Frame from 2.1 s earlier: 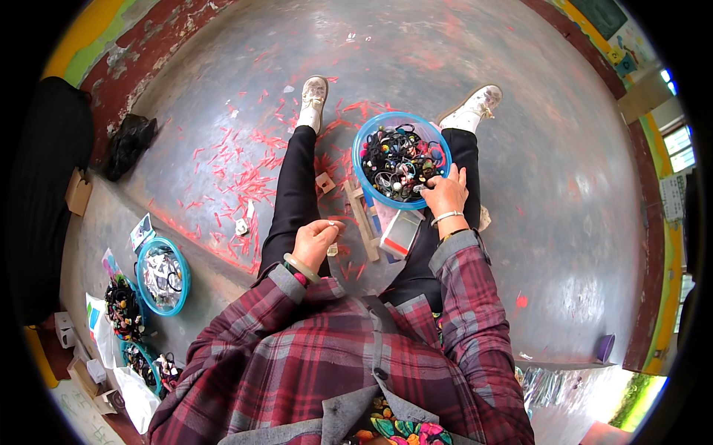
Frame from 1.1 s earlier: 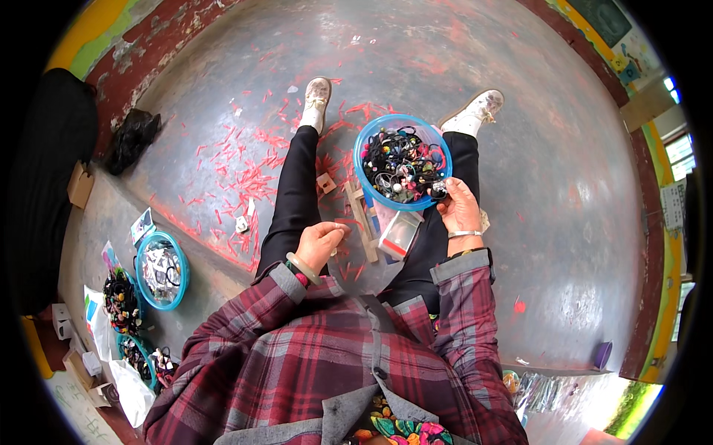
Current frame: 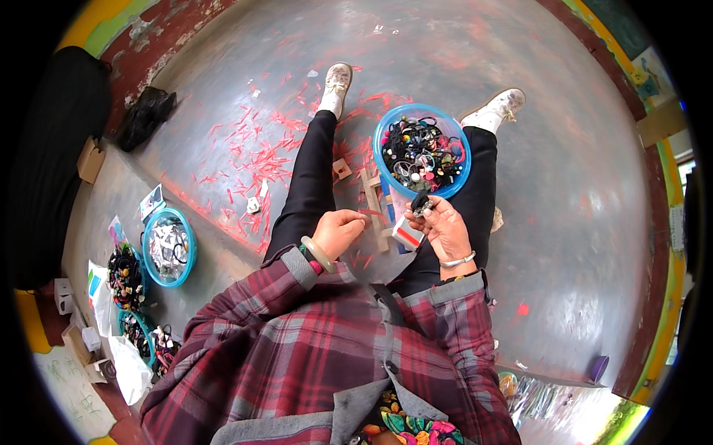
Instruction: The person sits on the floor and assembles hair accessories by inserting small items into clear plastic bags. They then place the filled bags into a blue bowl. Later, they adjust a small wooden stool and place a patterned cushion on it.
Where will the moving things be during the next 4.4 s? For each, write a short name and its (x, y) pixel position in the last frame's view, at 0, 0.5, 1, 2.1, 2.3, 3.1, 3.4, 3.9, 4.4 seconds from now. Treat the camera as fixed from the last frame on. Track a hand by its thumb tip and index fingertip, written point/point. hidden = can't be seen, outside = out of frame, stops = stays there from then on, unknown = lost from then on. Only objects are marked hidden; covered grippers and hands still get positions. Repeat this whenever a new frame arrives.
black hair tie with ornament: (421, 205) (378, 218) (380, 227) (385, 225) (380, 229) (380, 236) (376, 233) (383, 235) (386, 239)
small clear plastic bag: (363, 233) (364, 237) (366, 238) (371, 244) (369, 246) (371, 251) stops
left hand: (359, 222)/(366, 224) (368, 221)/(373, 224) (369, 223)/(375, 224) (379, 232)/(387, 228) (381, 239)/(387, 229) (379, 242)/(386, 229) (382, 240)/(381, 223) (379, 245)/(380, 241) (380, 249)/(382, 242)
right hand: (426, 211)/(423, 199) (385, 226)/(390, 211) (388, 234)/(388, 220) (392, 234)/(392, 223) (389, 236)/(387, 226) (386, 242)/(383, 229) (388, 239)/(384, 231) (392, 240)/(390, 236) (392, 242)/(392, 238)

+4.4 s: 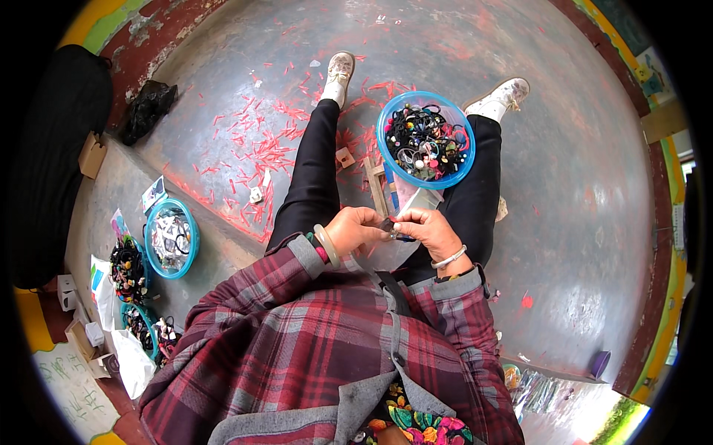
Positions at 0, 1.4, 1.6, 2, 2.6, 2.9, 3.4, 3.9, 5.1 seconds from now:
left hand: (384, 236)/(386, 230) (375, 211)/(382, 215) (376, 211)/(384, 217) (381, 216)/(389, 223) (373, 203)/(384, 210) (377, 207)/(388, 215) (384, 214)/(395, 221) stops
right hand: (396, 229)/(396, 226) (400, 220)/(398, 214) (393, 226)/(392, 220) (394, 227)/(393, 219) (402, 221)/(403, 209) (399, 222)/(399, 212) (390, 235)/(388, 230) (391, 231)/(389, 226) (391, 224)/(389, 218)

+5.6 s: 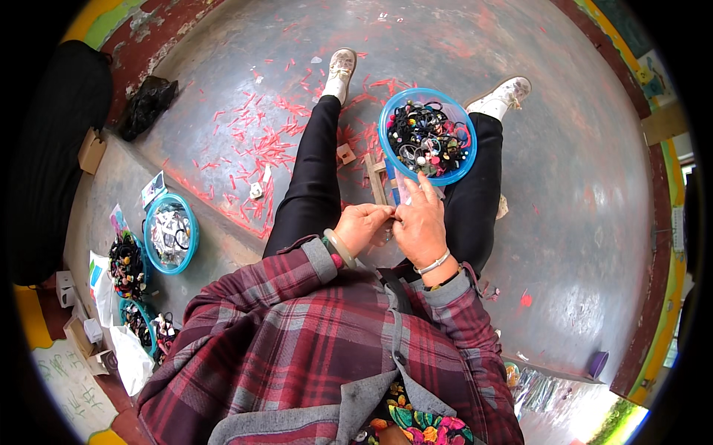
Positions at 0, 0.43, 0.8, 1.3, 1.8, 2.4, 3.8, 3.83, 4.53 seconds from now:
black hair tie with ornament: hidden hidden hidden (389, 222) (392, 211) (394, 215) stops
small clear plastic bag: (382, 236) (378, 236) (378, 236) (387, 224) (388, 221) (392, 222) (400, 206) stops
left hand: (387, 209)/(395, 214) (382, 205)/(392, 210) (380, 204)/(392, 211) (369, 187)/(379, 196) (385, 216)/(391, 212) (386, 220)/(392, 216) (393, 192)/(402, 195) (393, 192)/(403, 194) (385, 191)/(395, 191)
right hand: (401, 217)/(402, 216) (390, 226)/(389, 221) (387, 231)/(387, 226) (405, 216)/(403, 214) (403, 212)/(402, 213) (403, 216)/(404, 214) (417, 199)/(417, 197) (418, 199)/(417, 197) (418, 200)/(410, 202)

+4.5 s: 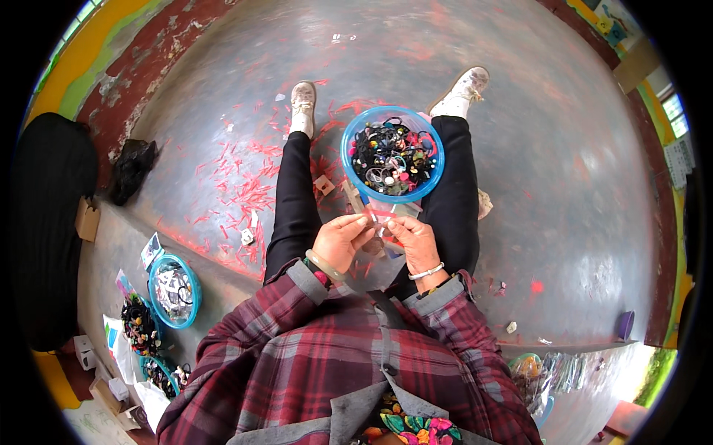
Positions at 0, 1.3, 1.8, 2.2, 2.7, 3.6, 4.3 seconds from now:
black hair tie with ornament: (374, 236) hidden hidden hidden hidden (364, 255) (362, 256)
small clear plastic bag: (375, 234) (375, 239) (374, 242) (374, 245) (375, 250) (369, 248) (364, 249)
thin red peel-off strip: hidden hidden hidden hidden (390, 242) (401, 230) (494, 281)
left hand: (358, 220)/(367, 217) (372, 233)/(379, 228) (373, 241)/(377, 233) (372, 245)/(377, 236) (373, 244)/(378, 238) (362, 233)/(372, 233) (357, 233)/(365, 234)
right hand: (391, 222)/(385, 224) (381, 233)/(381, 226) (379, 236)/(382, 235) (378, 239)/(383, 237) (385, 236)/(386, 237) (412, 226)/(411, 224) (497, 273)/(497, 268)

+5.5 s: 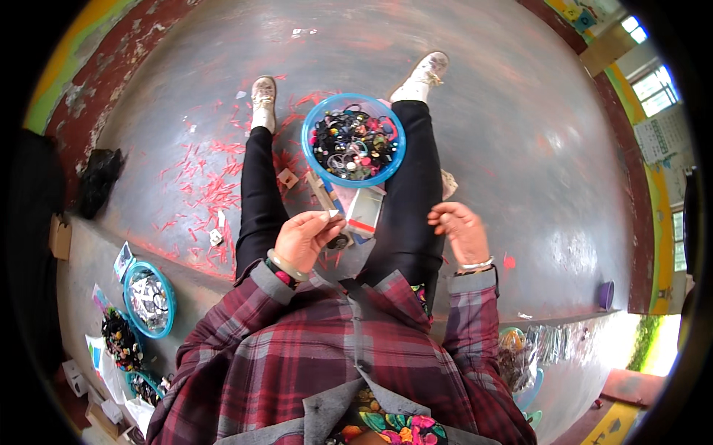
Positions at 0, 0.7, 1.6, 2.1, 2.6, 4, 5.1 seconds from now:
black hair tie with ornament: (338, 239) (349, 237) (354, 257) (352, 256) (349, 250) (348, 255) (149, 299)
small clear plastic bag: (338, 231) (349, 233) (351, 247) (350, 249) (348, 244) (349, 249) (149, 299)
left hand: (321, 215)/(331, 215) (334, 221)/(343, 217) (336, 225)/(347, 225) (332, 224)/(344, 223) (335, 225)/(341, 226) (342, 237)/(344, 240) (137, 298)/(139, 295)
right hand: (443, 215)/(436, 209) (366, 220)/(363, 221) (365, 230)/(359, 223) (367, 231)/(360, 228) (370, 225)/(361, 221) (361, 237)/(360, 237) (367, 219)/(365, 222)

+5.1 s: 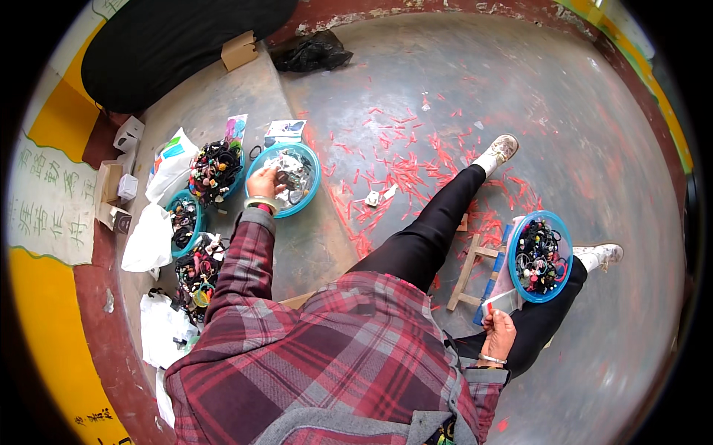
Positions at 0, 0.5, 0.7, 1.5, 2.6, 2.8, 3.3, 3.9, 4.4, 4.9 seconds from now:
blue plastic bowl of hair ties: (541, 257) (541, 257) (541, 257) (538, 254) (552, 416) (556, 419) (573, 398) (549, 383) (482, 388) (486, 389)
stack of clear bags with red strips: (504, 304) (504, 304) (504, 304) (497, 303) (509, 295) (517, 277) (589, 375) (573, 393) stops
small wooden stool with pink padded seat: (496, 273) (496, 273) (496, 273) (496, 273) (496, 273) (496, 273) (496, 273) (496, 273) (532, 288) (548, 284)
left hand: (275, 166)/(278, 167) (323, 165)/(327, 162) (390, 202)/(394, 200) (485, 306)/(478, 290) (497, 285)/(494, 274) (498, 284)/(507, 270) (588, 355)/(588, 348) (554, 279)/(560, 266) (501, 272)/(496, 274) (529, 264)/(526, 267)
right hand: (498, 311)/(493, 311) (512, 306)/(501, 302) (530, 295)/(517, 291) (523, 285)/(519, 283) (534, 425)/(533, 420) (532, 437)/(530, 431) (549, 415)/(548, 407) (519, 398)/(519, 395) (456, 393)/(452, 390) (452, 394)/(452, 391)

